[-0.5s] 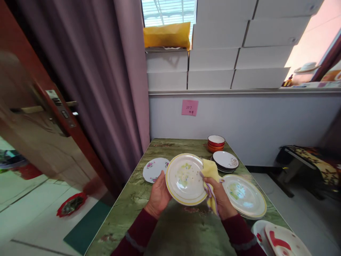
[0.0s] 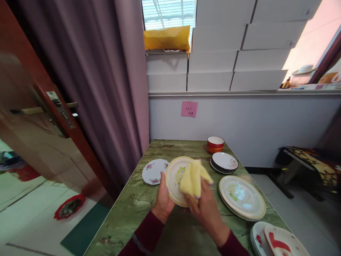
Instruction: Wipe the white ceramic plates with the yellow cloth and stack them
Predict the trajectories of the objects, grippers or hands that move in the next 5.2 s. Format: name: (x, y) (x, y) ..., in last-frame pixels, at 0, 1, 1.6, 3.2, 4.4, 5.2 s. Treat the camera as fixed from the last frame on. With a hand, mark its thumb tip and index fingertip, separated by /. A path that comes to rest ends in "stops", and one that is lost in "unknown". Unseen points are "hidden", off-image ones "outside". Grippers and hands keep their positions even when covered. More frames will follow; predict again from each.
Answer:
yellow cloth: (194, 178) (190, 163) hidden hidden (207, 179) (175, 175)
yellow-rimmed floral plate: (183, 181) (183, 185) (187, 197) (184, 189) (183, 178) (191, 182)
left hand: (166, 172)/(183, 168) (165, 178)/(178, 170) (179, 182)/(186, 177) (178, 179)/(177, 171) (164, 174)/(177, 168) (171, 172)/(184, 167)
right hand: (187, 195)/(195, 175) (192, 176)/(192, 163) unknown

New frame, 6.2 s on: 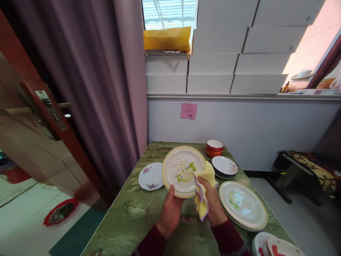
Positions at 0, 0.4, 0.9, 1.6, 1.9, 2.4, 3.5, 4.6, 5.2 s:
yellow cloth: (204, 185) (209, 175) (186, 168) (193, 198) (204, 190) (215, 175) (190, 198) (171, 189) (196, 191)
yellow-rimmed floral plate: (184, 172) (185, 179) (192, 196) (176, 173) (187, 176) (181, 177) (175, 174) hidden (176, 178)
left hand: (171, 182)/(179, 173) (165, 176)/(177, 167) (174, 180)/(186, 173) (163, 176)/(169, 168) (174, 180)/(178, 172) (162, 174)/(173, 165) (155, 179)/(164, 168) unknown
right hand: (198, 177)/(197, 175) (201, 173)/(204, 172) (184, 183)/(187, 165) (193, 182)/(184, 180) (197, 179)/(196, 174) (205, 174)/(207, 175) (187, 188)/(186, 182) (171, 207)/(175, 180) (191, 183)/(189, 179)

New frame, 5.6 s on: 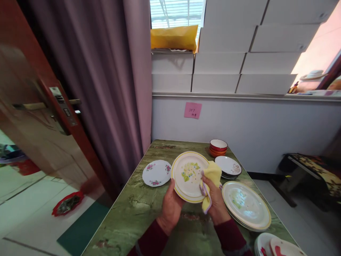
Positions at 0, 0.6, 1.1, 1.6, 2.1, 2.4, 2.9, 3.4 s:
yellow cloth: (210, 181) (222, 167) (184, 179) (192, 170) (209, 169) (204, 175) (197, 185) (197, 191)
yellow-rimmed floral plate: (191, 177) (184, 183) (186, 186) (180, 182) (180, 185) (180, 189) (179, 187) (181, 182)
left hand: (173, 179)/(181, 171) (166, 175)/(178, 168) (171, 176)/(182, 171) (165, 173)/(177, 166) (162, 176)/(173, 168) (161, 177)/(172, 168) (168, 177)/(176, 170) (169, 169)/(175, 164)
right hand: (202, 177)/(203, 172) (212, 168)/(211, 170) (186, 187)/(196, 165) (190, 182)/(191, 169) (214, 167)/(212, 162) unknown

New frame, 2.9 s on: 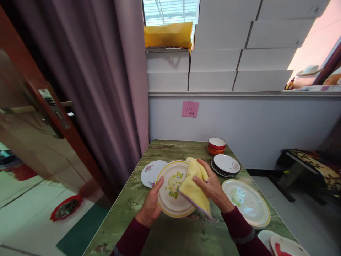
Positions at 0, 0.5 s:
left hand: (166, 179)/(174, 171) (166, 170)/(173, 164)
right hand: (194, 177)/(198, 159) (192, 177)/(192, 175)

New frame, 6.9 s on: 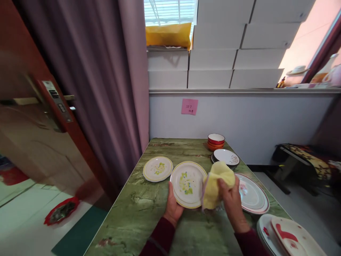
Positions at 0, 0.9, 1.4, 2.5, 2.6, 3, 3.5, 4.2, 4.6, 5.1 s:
yellow cloth: (216, 185) (193, 196) (206, 183) (204, 178) (203, 175) (192, 202) (188, 185) (195, 166) (199, 185) (204, 170)
yellow-rimmed floral plate: (189, 184) (188, 183) (185, 182) (193, 188) (189, 185) (179, 178) (188, 184) (188, 186) (183, 179) (189, 184)
left hand: (171, 182)/(184, 176) (170, 183)/(187, 180) (175, 182)/(180, 175) (178, 184)/(188, 179) (173, 183)/(184, 177) (165, 183)/(173, 174) (176, 184)/(185, 178) (172, 183)/(183, 176) (170, 184)/(181, 176) (172, 183)/(184, 176)
right hand: (220, 180)/(227, 170) (179, 207)/(179, 189) (192, 172)/(194, 170) (195, 177)/(199, 172) (191, 172)/(195, 169) (193, 181)/(196, 182) (179, 197)/(180, 178) (191, 174)/(200, 160) (193, 183)/(203, 183) (200, 177)/(208, 166)

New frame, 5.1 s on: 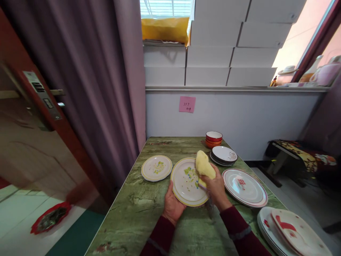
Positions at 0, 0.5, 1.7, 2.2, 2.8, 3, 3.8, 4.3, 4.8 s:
yellow cloth: (204, 167) (192, 187) (197, 188) (210, 168) (201, 169) (200, 171) (190, 171) (199, 165) (208, 165)
yellow-rimmed floral plate: (190, 181) (186, 179) (181, 167) (191, 169) (187, 153) (189, 155) (190, 166) (182, 160) (191, 158)
left hand: (172, 181)/(185, 174) (170, 182)/(182, 176) (165, 174)/(176, 164) (173, 161)/(176, 157) (178, 149)/(180, 147) (182, 157)/(180, 153) (171, 163)/(186, 157) (163, 161)/(174, 152) (174, 164)/(178, 155)
right hand: (201, 174)/(208, 163) (185, 200)/(182, 185) (196, 176)/(188, 173) (201, 168)/(200, 166) (197, 155)/(194, 155) (196, 161)/(195, 160) (179, 188)/(179, 165) (197, 155)/(196, 154) (203, 159)/(204, 157)

